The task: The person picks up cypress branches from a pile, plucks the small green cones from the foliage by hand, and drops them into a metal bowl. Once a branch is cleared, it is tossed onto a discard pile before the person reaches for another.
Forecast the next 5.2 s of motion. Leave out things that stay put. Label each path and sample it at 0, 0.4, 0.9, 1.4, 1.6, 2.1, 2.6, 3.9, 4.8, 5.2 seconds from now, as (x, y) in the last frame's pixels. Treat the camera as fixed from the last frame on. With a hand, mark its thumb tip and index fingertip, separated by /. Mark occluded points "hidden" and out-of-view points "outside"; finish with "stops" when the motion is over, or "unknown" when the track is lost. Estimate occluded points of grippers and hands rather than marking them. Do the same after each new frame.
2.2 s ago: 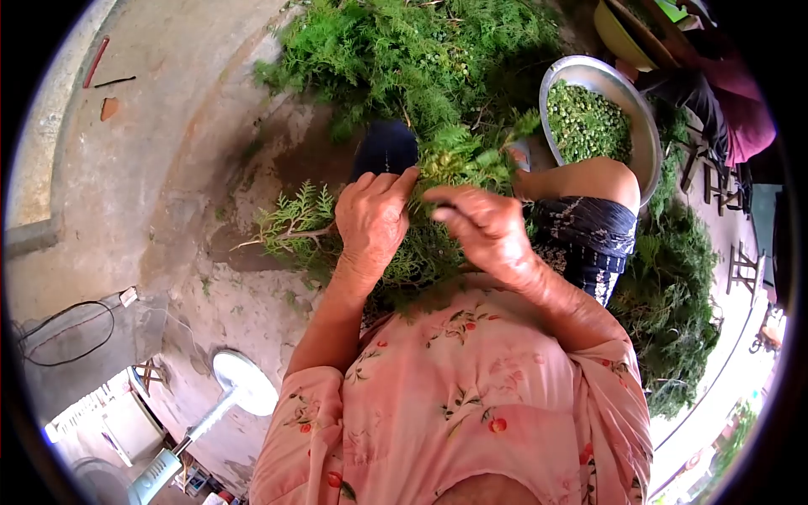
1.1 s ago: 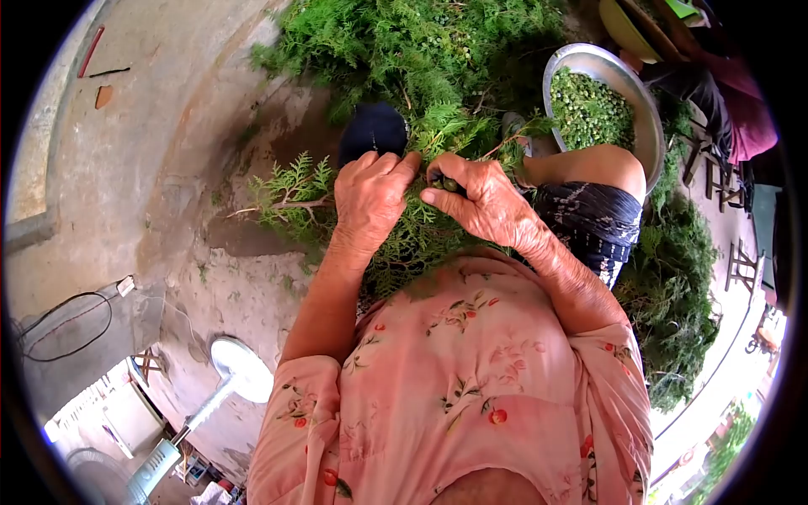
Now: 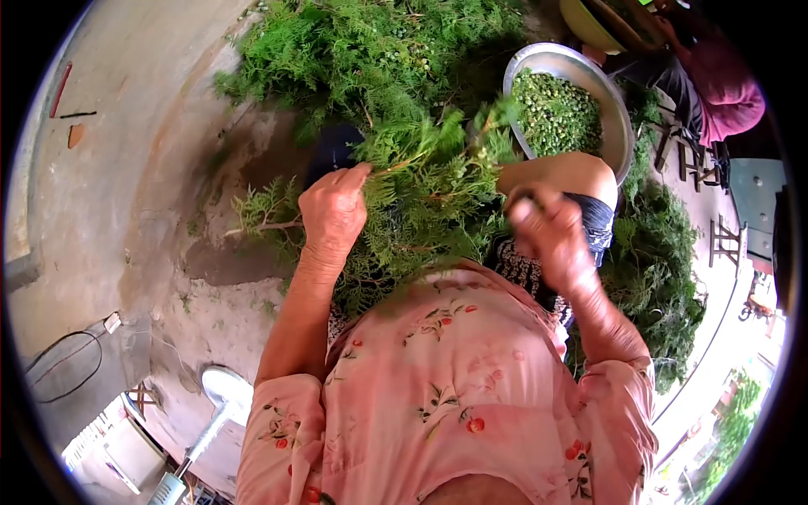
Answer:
green cypress branch: (401, 208) (384, 213) (387, 217) (377, 221) (375, 223) (378, 239) (371, 234) (367, 237) (372, 221) (343, 223)
left hand: (355, 181)/(371, 167) (358, 179)/(340, 171) (352, 181)/(336, 174) (338, 190)/(318, 167) (349, 184)/(344, 174) (381, 196)/(366, 196) (367, 197)/(357, 192) (359, 199)/(364, 192) (324, 202)/(316, 196) (306, 201)/(301, 191)
right hand: (518, 207)/(514, 202) (637, 116)/(628, 111) (546, 97)/(538, 83) (409, 145)/(417, 140) (405, 140)/(420, 136) (354, 176)/(369, 172) (381, 158)/(370, 153) (393, 234)/(388, 228) (588, 76)/(582, 71) (395, 183)/(362, 168)

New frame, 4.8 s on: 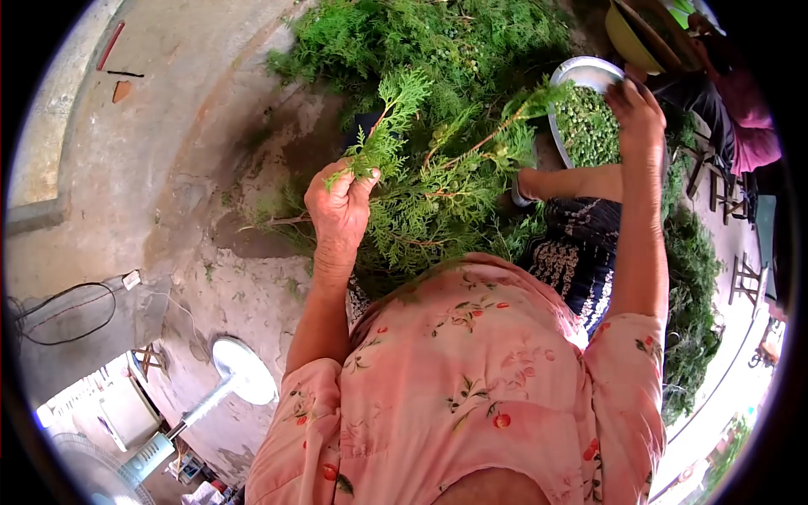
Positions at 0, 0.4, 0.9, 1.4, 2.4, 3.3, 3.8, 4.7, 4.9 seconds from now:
green cypress branch: (417, 196) (388, 194) (386, 166) (385, 162) (385, 157) (389, 158) (391, 159) (413, 162) (417, 162)
handful of green cypress cones: hidden hidden hidden hidden hidden (465, 227) (464, 223) (496, 246) (500, 259)
left hand: (372, 172)/(366, 165) (356, 168)/(352, 157) (388, 173)/(381, 159) (420, 179)/(413, 175) (428, 175)/(434, 171) (431, 178)/(439, 167) (427, 176)/(439, 169) (447, 187)/(464, 183) (452, 190)/(467, 188)
right hand: (627, 87)/(621, 81) (441, 164)/(412, 146) (423, 178)/(415, 158) (429, 182)/(442, 169) (448, 177)/(445, 192) (454, 185)/(446, 191) (459, 188)/(451, 197) (490, 212)/(482, 224) (490, 220)/(487, 232)

